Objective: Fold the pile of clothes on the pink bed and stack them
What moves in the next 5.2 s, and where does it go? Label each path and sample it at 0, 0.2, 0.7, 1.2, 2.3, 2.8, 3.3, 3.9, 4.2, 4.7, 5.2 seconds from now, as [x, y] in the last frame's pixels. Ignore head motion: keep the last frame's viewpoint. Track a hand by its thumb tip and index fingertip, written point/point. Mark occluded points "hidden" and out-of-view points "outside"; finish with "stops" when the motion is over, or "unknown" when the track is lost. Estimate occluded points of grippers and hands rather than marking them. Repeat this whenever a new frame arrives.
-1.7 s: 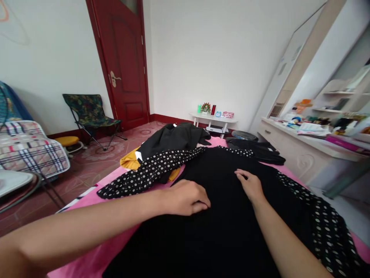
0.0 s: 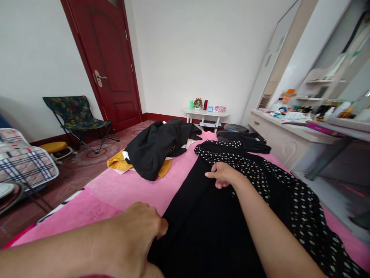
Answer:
black top with polka-dot sleeves: [223, 205] [223, 200] [220, 186] [230, 180] [239, 195] [240, 199] [239, 192] [234, 181] [238, 181] [237, 180] [229, 179]
left hand: outside/[159, 247] [158, 253]/[164, 246] [170, 233]/[171, 225] [235, 223]/[229, 229] [206, 176]/[207, 169] [206, 174]/[207, 171] [207, 173]/[209, 172] [222, 173]/[218, 161] [222, 173]/[220, 161] [217, 171]/[217, 163] [205, 157]/[204, 148]
right hand: [205, 174]/[209, 176] [210, 165]/[212, 163] [209, 147]/[211, 145] unknown

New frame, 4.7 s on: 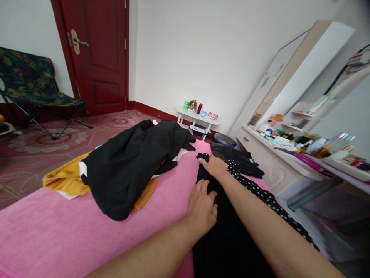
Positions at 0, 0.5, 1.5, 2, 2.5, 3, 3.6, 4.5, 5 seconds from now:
black top with polka-dot sleeves: [227, 205] [216, 204] [208, 245] [221, 267] outside [217, 261] [208, 232] [217, 217] [215, 212]
left hand: [215, 206]/[216, 192] [202, 183]/[203, 170] [182, 190]/[182, 181] outside outside [209, 225]/[211, 203] [177, 193]/[177, 189] [206, 192]/[201, 177] [206, 192]/[205, 177]
right hand: [204, 161]/[211, 160] [211, 151]/[211, 153] [224, 252]/[204, 226] outside outside unknown

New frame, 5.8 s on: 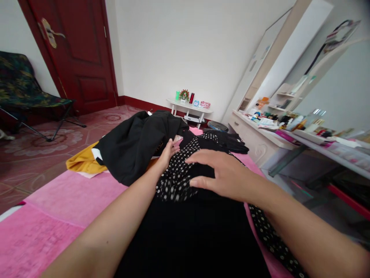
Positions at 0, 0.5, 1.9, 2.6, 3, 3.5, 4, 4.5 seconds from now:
black top with polka-dot sleeves: [199, 197] [197, 189] [198, 176] [197, 179] [199, 180] [199, 180] [199, 182] [200, 192]
left hand: [172, 139]/[181, 140] [182, 152]/[184, 147] [191, 162]/[197, 160] [182, 156]/[187, 152] [184, 157]/[185, 152] [184, 156]/[187, 153] [184, 158]/[185, 154] [188, 178]/[185, 160]
right hand: [193, 180]/[185, 163] [193, 202]/[186, 181] [205, 147]/[204, 146] [194, 151]/[191, 147] [209, 161]/[204, 162] [211, 162]/[207, 160] [209, 163]/[206, 166] [207, 176]/[202, 165]

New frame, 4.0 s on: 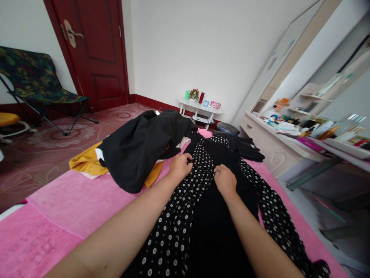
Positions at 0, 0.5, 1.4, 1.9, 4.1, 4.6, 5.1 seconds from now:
black top with polka-dot sleeves: [207, 193] [208, 206] [216, 212] [222, 209] [211, 194] [202, 186] [198, 183]
left hand: [191, 164]/[192, 160] [195, 190]/[192, 167] [177, 265]/[188, 227] [206, 211]/[209, 198] [203, 154]/[211, 156] [208, 128]/[212, 131] [204, 147]/[202, 147]
right hand: [219, 171]/[215, 174] [216, 187]/[211, 174] [213, 243]/[197, 240] [257, 223]/[253, 209] unknown

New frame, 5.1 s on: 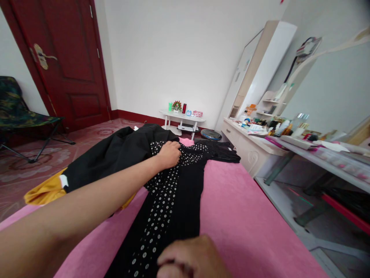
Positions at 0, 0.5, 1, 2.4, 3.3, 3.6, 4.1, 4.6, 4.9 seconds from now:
black top with polka-dot sleeves: [176, 193] [179, 191] [179, 191] [170, 216] [171, 194] [176, 191] stops
left hand: [180, 157]/[179, 157] [188, 170]/[185, 160] [186, 170]/[185, 161] [182, 191]/[182, 171] [162, 168]/[159, 163] [167, 157]/[159, 151] [179, 151]/[183, 153] [166, 175]/[177, 163] [173, 173]/[174, 159]
right hand: [162, 265]/[158, 266] [193, 163]/[195, 157] [193, 169]/[195, 163] outside [182, 184]/[184, 173] [184, 184]/[184, 173] [195, 177]/[195, 171] [201, 174]/[196, 172] [200, 175]/[196, 172]

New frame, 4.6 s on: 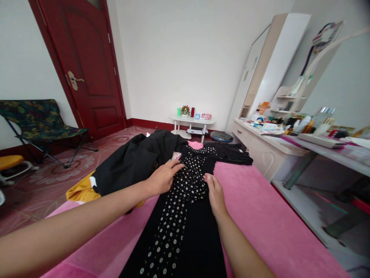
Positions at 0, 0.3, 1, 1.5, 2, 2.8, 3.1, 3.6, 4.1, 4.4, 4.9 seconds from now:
black top with polka-dot sleeves: [187, 195] [187, 195] [187, 198] [189, 198] [190, 194] [193, 187] [193, 190] [189, 204] [181, 203] [181, 210] [177, 201]
left hand: [175, 177]/[186, 166] [183, 176]/[184, 163] [169, 248]/[176, 236] [182, 199]/[182, 189] [187, 173]/[186, 166] [181, 169]/[183, 163] [180, 169]/[182, 166] [180, 171]/[183, 168] [170, 231]/[191, 243] [164, 271]/outside [171, 268]/[184, 262]
right hand: [209, 177]/[205, 174] [209, 177]/[205, 174] [199, 184]/[199, 175] [199, 184]/[196, 179] [202, 180]/[202, 177] [204, 155]/[200, 152] [206, 161]/[202, 154] [210, 202]/[205, 184] outside/[195, 277] outside outside

